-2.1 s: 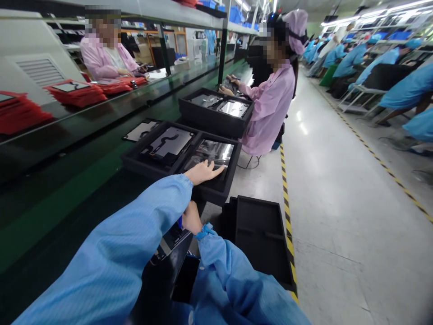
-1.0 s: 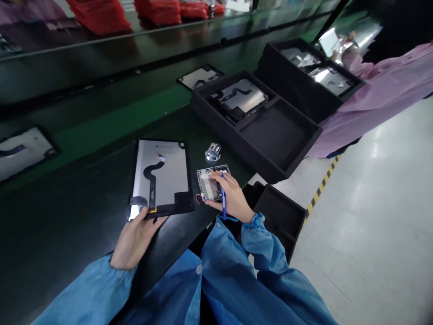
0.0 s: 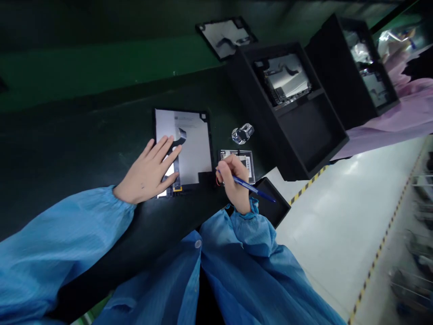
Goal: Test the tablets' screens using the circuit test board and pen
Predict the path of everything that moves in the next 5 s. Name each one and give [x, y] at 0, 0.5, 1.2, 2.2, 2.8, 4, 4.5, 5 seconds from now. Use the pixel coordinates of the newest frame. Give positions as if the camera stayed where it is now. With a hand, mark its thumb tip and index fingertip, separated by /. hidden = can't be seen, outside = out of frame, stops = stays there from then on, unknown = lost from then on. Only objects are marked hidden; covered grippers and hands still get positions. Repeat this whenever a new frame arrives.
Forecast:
tablet screen with silver back and flex cable: [183, 150] [187, 150] [186, 149] [196, 160] [194, 154] [190, 148] stops
blue pen: [248, 186] [217, 184] [219, 148] [255, 171] [257, 172] [247, 174] stops
left hand: [178, 174]/[184, 147] [177, 164]/[177, 138] [176, 164]/[178, 141] [220, 155]/[221, 154] [224, 167]/[221, 162] [217, 168]/[218, 169] stops
right hand: [220, 161]/[221, 172] [188, 174]/[201, 184] [202, 121]/[198, 126] [220, 155]/[233, 152] [240, 148]/[246, 154] [232, 155]/[239, 160] [232, 155]/[239, 160] [230, 160]/[234, 159]

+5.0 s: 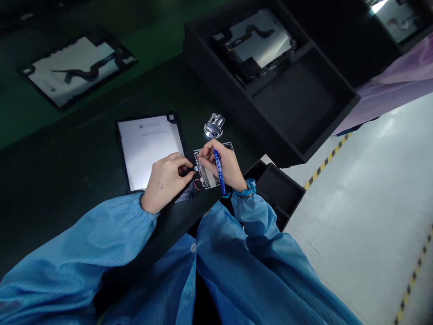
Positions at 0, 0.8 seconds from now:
blue pen: [219, 171] [231, 167]
left hand: [191, 170]/[194, 170] [194, 170]/[193, 160]
right hand: [200, 159]/[205, 157] [213, 144]/[211, 145]

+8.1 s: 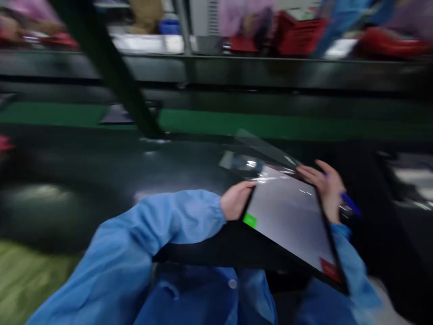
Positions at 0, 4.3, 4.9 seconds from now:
tablet screen with silver back and flex cable: [292, 221] [244, 180] [245, 116]
blue pen: [349, 203] [325, 242] [352, 275]
left hand: [259, 183]/[273, 190] [227, 172]/[227, 167] [243, 125]/[249, 124]
right hand: [325, 172]/[315, 164] [331, 219]/[336, 207] [359, 248]/[358, 241]

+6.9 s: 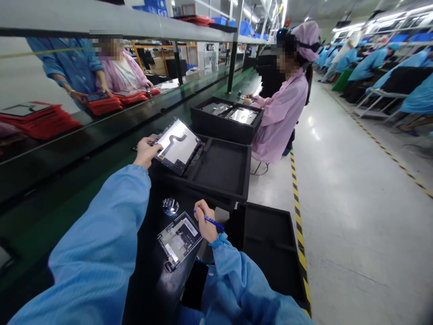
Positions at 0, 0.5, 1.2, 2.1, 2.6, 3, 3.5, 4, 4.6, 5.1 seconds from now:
tablet screen with silver back and flex cable: [177, 146] [90, 244] [108, 285] [114, 271] [113, 269] [112, 271] [87, 296] [107, 282] [108, 274] [108, 273]
blue pen: [211, 221] [192, 258] [188, 257] [144, 305] [134, 267] [118, 246] [116, 257] [172, 235] [166, 259] [173, 242]
circuit test board: [180, 239] [177, 239] [169, 232] [169, 232] [169, 232] [169, 232] [169, 232] [172, 238] [171, 247] [171, 246]
left hand: [161, 145]/[154, 140] [73, 264]/[78, 245] [100, 310]/[65, 285] [103, 302]/[102, 271] [103, 301]/[101, 271] [102, 302]/[98, 273] [94, 277]/[105, 264] [133, 271]/[134, 261] [141, 269]/[147, 261] [146, 260]/[151, 257]
right hand: [195, 208]/[195, 213] [175, 270]/[173, 250] [172, 244]/[167, 236] [116, 303]/[129, 310] [109, 272]/[117, 266] [92, 263]/[109, 246] [82, 283]/[113, 253] [162, 235]/[156, 231] [149, 261]/[153, 257] [161, 237]/[159, 234]

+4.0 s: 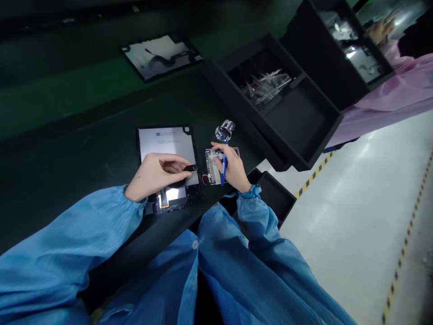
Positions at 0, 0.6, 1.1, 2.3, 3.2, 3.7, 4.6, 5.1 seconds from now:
tablet screen with silver back and flex cable: [168, 168] [171, 163] [168, 162] [167, 161] [168, 167] [222, 161] [160, 164] [162, 164]
blue pen: [225, 163] [220, 180] [229, 170] [220, 169] [210, 182] [259, 160] [241, 177] [247, 179]
circuit test board: [222, 166] [226, 173] [224, 173] [224, 174] [230, 172] [228, 173] stops
left hand: [193, 173]/[191, 165] [198, 175]/[201, 172] [201, 171]/[202, 170] [202, 173]/[203, 173] [118, 170]/[137, 166] [163, 157]/[178, 157] [125, 152]/[144, 149] [128, 155]/[147, 153]
right hand: [215, 158]/[211, 151] [205, 173]/[209, 172] [220, 159]/[217, 156] [208, 170]/[210, 156] [198, 210]/[197, 153] [238, 147]/[238, 126] [234, 163]/[231, 171] [234, 166]/[236, 169]

